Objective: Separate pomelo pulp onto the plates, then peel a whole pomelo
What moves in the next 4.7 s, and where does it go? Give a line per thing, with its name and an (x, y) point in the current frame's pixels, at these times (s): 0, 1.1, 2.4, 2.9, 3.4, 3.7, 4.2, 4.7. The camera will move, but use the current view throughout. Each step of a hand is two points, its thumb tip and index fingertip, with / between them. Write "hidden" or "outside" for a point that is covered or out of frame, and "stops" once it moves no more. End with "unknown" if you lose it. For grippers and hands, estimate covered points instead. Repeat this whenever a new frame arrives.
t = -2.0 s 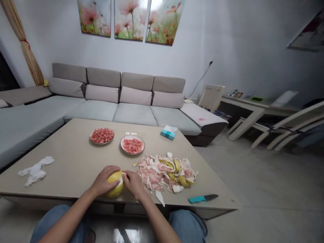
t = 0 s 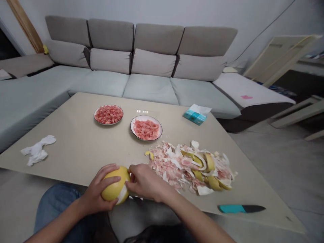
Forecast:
whole yellow pomelo: (116, 186) (108, 187) hidden hidden (122, 173) stops
left hand: (116, 195)/(121, 179) (107, 194)/(107, 180) unknown
right hand: (128, 181)/(129, 181) (136, 166)/(136, 166) unknown

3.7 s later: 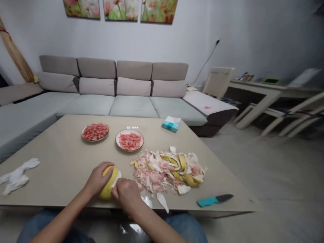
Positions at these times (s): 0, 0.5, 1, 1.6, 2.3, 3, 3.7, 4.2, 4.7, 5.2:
left hand: (113, 167)/(115, 166) (106, 167)/(110, 166) (107, 169)/(111, 167) (110, 170)/(113, 167) (111, 175)/(113, 167) (103, 174)/(107, 168) (101, 170)/(104, 166) (102, 177)/(104, 169) (107, 177)/(109, 168) (107, 181)/(110, 172)
right hand: (117, 187)/(117, 189) (126, 177)/(124, 185) (126, 175)/(130, 181) (115, 185)/(120, 185) (119, 184)/(119, 189) (135, 170)/(132, 177) (140, 171)/(140, 176) (111, 184)/(112, 183) (119, 181)/(117, 186) (129, 177)/(124, 182)

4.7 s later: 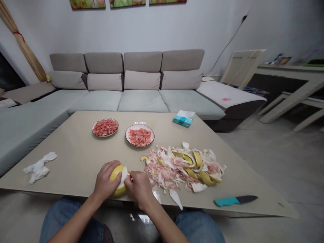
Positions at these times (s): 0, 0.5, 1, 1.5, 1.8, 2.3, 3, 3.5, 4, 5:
whole yellow pomelo: (119, 180) (120, 182) (117, 182) (118, 180) (118, 180) (118, 183) (118, 183) (118, 186) (110, 184) (112, 186)
left hand: (119, 172)/(120, 164) (119, 176)/(122, 167) (116, 176)/(118, 167) (117, 176)/(120, 167) (119, 176)/(122, 166) (119, 178)/(122, 168) (117, 179)/(120, 170) (122, 175)/(124, 169) (108, 172)/(113, 168) (113, 175)/(118, 170)
right hand: (130, 176)/(129, 181) (140, 173)/(135, 177) (143, 170)/(142, 167) (126, 181)/(129, 177) (129, 179)/(128, 176) (129, 180)/(127, 177) (130, 177)/(125, 174) (126, 176)/(127, 185) (143, 164)/(141, 168) (121, 184)/(123, 181)

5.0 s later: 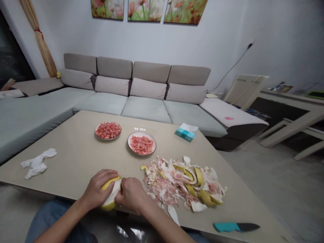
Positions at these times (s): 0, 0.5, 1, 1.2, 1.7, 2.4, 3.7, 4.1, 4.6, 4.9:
whole yellow pomelo: (110, 193) (115, 197) (113, 194) (114, 197) (109, 195) (113, 188) (119, 181) stops
left hand: (113, 181)/(119, 177) (115, 189)/(123, 184) (114, 186)/(120, 181) (115, 190)/(122, 184) (109, 185)/(115, 180) (113, 180)/(119, 168) (128, 170)/(127, 169) (126, 169)/(126, 169) stops
right hand: (119, 192)/(122, 188) (123, 197)/(125, 195) (126, 188)/(125, 194) (125, 189)/(125, 187) (139, 178)/(135, 178) (151, 183)/(150, 189) (126, 189)/(125, 188) (134, 183)/(131, 184) (149, 181)/(144, 178) (127, 183)/(125, 183)

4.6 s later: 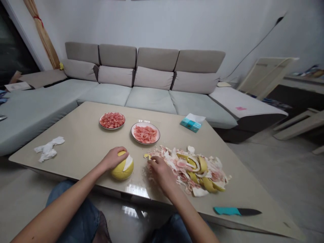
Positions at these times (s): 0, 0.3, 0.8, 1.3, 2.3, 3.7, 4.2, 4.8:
whole yellow pomelo: (123, 166) (122, 165) (121, 164) (120, 165) (122, 166) (119, 173) stops
left hand: (128, 153)/(128, 155) (128, 153)/(129, 154) (128, 152)/(129, 154) (128, 152)/(129, 153) (128, 154)/(130, 155) (120, 167)/(123, 163) (120, 173)/(124, 167) (121, 175)/(120, 158)
right hand: (152, 167)/(147, 164) (130, 168)/(128, 168) (129, 166)/(127, 167) (131, 166)/(130, 162) (134, 168)/(130, 165) (133, 168)/(129, 167) (133, 173)/(130, 173) (132, 174)/(128, 170)

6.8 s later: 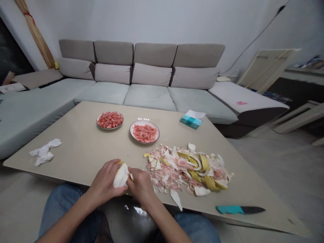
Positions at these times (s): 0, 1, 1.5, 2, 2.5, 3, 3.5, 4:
left hand: (123, 185)/(124, 167) (122, 186)/(123, 167) (122, 186)/(124, 167) (121, 187)/(124, 168) (120, 187)/(123, 168) (119, 188)/(123, 168) (118, 190)/(123, 170) (116, 191)/(121, 171)
right hand: (129, 175)/(125, 173) (129, 171)/(125, 171) (129, 170)/(125, 171) (129, 170)/(125, 168) (129, 168)/(125, 167) (128, 167)/(124, 168) (128, 168)/(123, 168) (128, 168)/(126, 168)

